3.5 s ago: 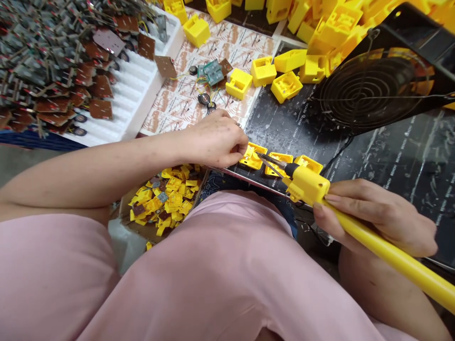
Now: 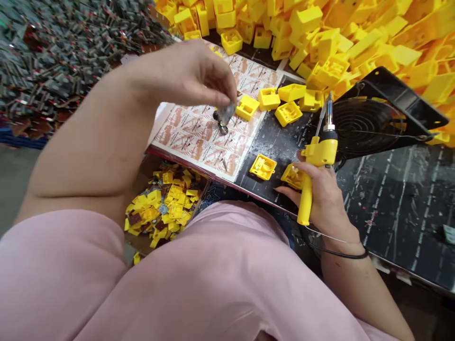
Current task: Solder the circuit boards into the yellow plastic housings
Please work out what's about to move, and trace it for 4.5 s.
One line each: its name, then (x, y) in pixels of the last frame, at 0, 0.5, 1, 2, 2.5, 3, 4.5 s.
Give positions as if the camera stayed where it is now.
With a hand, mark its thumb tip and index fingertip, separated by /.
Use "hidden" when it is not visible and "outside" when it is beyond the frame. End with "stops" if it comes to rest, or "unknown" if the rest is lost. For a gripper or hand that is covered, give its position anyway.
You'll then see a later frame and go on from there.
yellow soldering gun: (314, 165) (304, 168) (306, 176) (362, 219) (317, 228) (306, 225) (333, 220)
yellow plastic housing: (263, 167) (263, 167) (263, 167) (263, 167) (263, 167) (263, 167) (256, 173)
green circuit board: (227, 112) (223, 167) (213, 153) (227, 165) (234, 173) hidden hidden
left hand: (235, 109)/(231, 107) (221, 135)/(222, 133) (221, 152)/(219, 152) (237, 164)/(237, 165) (239, 169)/(238, 174) (240, 172)/(237, 173) (243, 177)/(239, 172)
right hand: (277, 185)/(289, 165) (270, 184)/(277, 170) (276, 188)/(282, 178) (358, 228)/(381, 191) (300, 229)/(311, 219) (289, 225)/(298, 230) (315, 219)/(321, 201)

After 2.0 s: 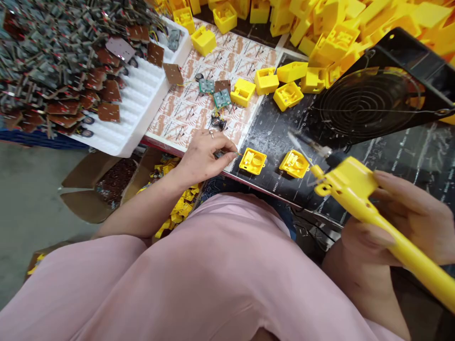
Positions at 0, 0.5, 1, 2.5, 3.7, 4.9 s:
yellow soldering gun: (364, 207) (315, 217) (304, 215) (332, 209) (328, 207) hidden
green circuit board: (221, 153) (229, 162) hidden hidden hidden hidden
left hand: (233, 153)/(234, 155) (235, 159)/(234, 164) (236, 162)/(234, 163) (239, 166)/(236, 162) (240, 153)/(241, 155) (243, 148)/(241, 150)
right hand: (359, 216)/(388, 175) (297, 218)/(307, 207) (286, 214)/(294, 219) (313, 208)/(320, 189) (307, 205)/(338, 184) unknown

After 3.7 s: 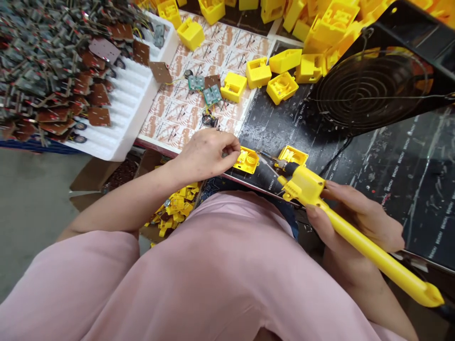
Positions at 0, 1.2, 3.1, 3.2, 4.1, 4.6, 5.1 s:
yellow soldering gun: (323, 206) hidden hidden (370, 214) (294, 210) (315, 205) (319, 200)
yellow plastic housing: (292, 159) (292, 159) (292, 159) (292, 159) (249, 154) stops
green circuit board: (212, 95) (212, 95) (225, 148) (227, 148) hidden hidden (224, 155)

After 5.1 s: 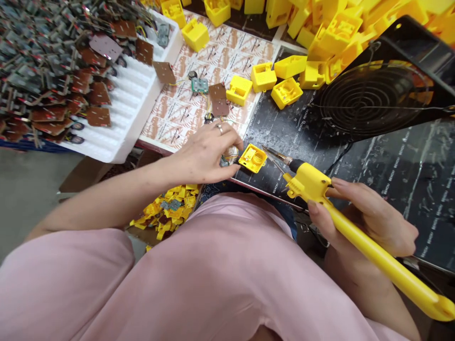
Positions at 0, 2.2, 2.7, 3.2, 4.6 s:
yellow soldering gun: (328, 205) (326, 205) (313, 201) (326, 202) (321, 213)
left hand: (236, 159)/(239, 152) (242, 144)/(240, 147) (243, 146)/(240, 148) (243, 145)/(240, 148) (236, 151)/(231, 157)
right hand: (304, 196)/(341, 176) (310, 197)/(319, 204) (289, 192)/(303, 200) (305, 196)/(311, 202) (301, 207)/(310, 204)

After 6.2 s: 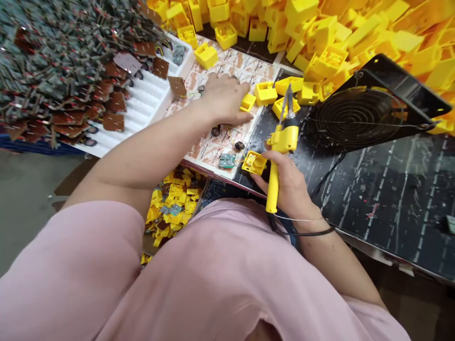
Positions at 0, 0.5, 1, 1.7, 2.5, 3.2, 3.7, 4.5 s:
yellow soldering gun: (279, 153) (312, 147) (312, 126) (285, 118) (314, 178) (238, 138) (265, 126) (272, 130)
yellow plastic housing: (247, 101) (267, 143) (267, 138) (262, 136) (269, 156) stops
brown circuit board: (224, 108) (224, 108) (224, 108) (232, 127) (241, 147) (220, 133) (203, 104) (203, 104)
left hand: (247, 116)/(246, 104) (278, 120)/(278, 123) (272, 113)/(273, 121) (229, 128)/(228, 133) (238, 144)/(245, 141) (222, 136)/(228, 130) (217, 134)/(234, 127) (240, 145)/(241, 147)
right hand: (254, 177)/(261, 158) (275, 168)/(289, 148) (272, 151)/(285, 127) (258, 145)/(263, 122) (285, 181)/(285, 176) (229, 153)/(219, 138) (241, 149)/(243, 126) (248, 152)/(252, 129)

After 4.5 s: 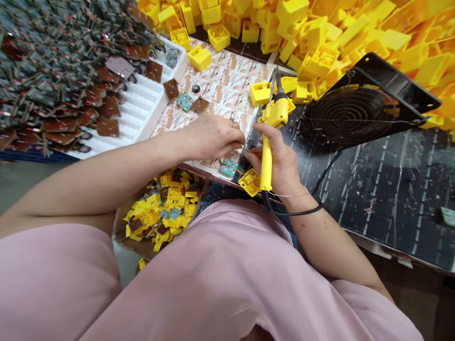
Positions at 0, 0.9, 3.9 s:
yellow soldering gun: (270, 130) (389, 203) (338, 205)
left hand: (239, 145)/(240, 147) (246, 146)/(246, 150) (258, 146)/(257, 148)
right hand: (247, 152)/(250, 129) (373, 206)/(417, 164) (315, 198)/(338, 187)

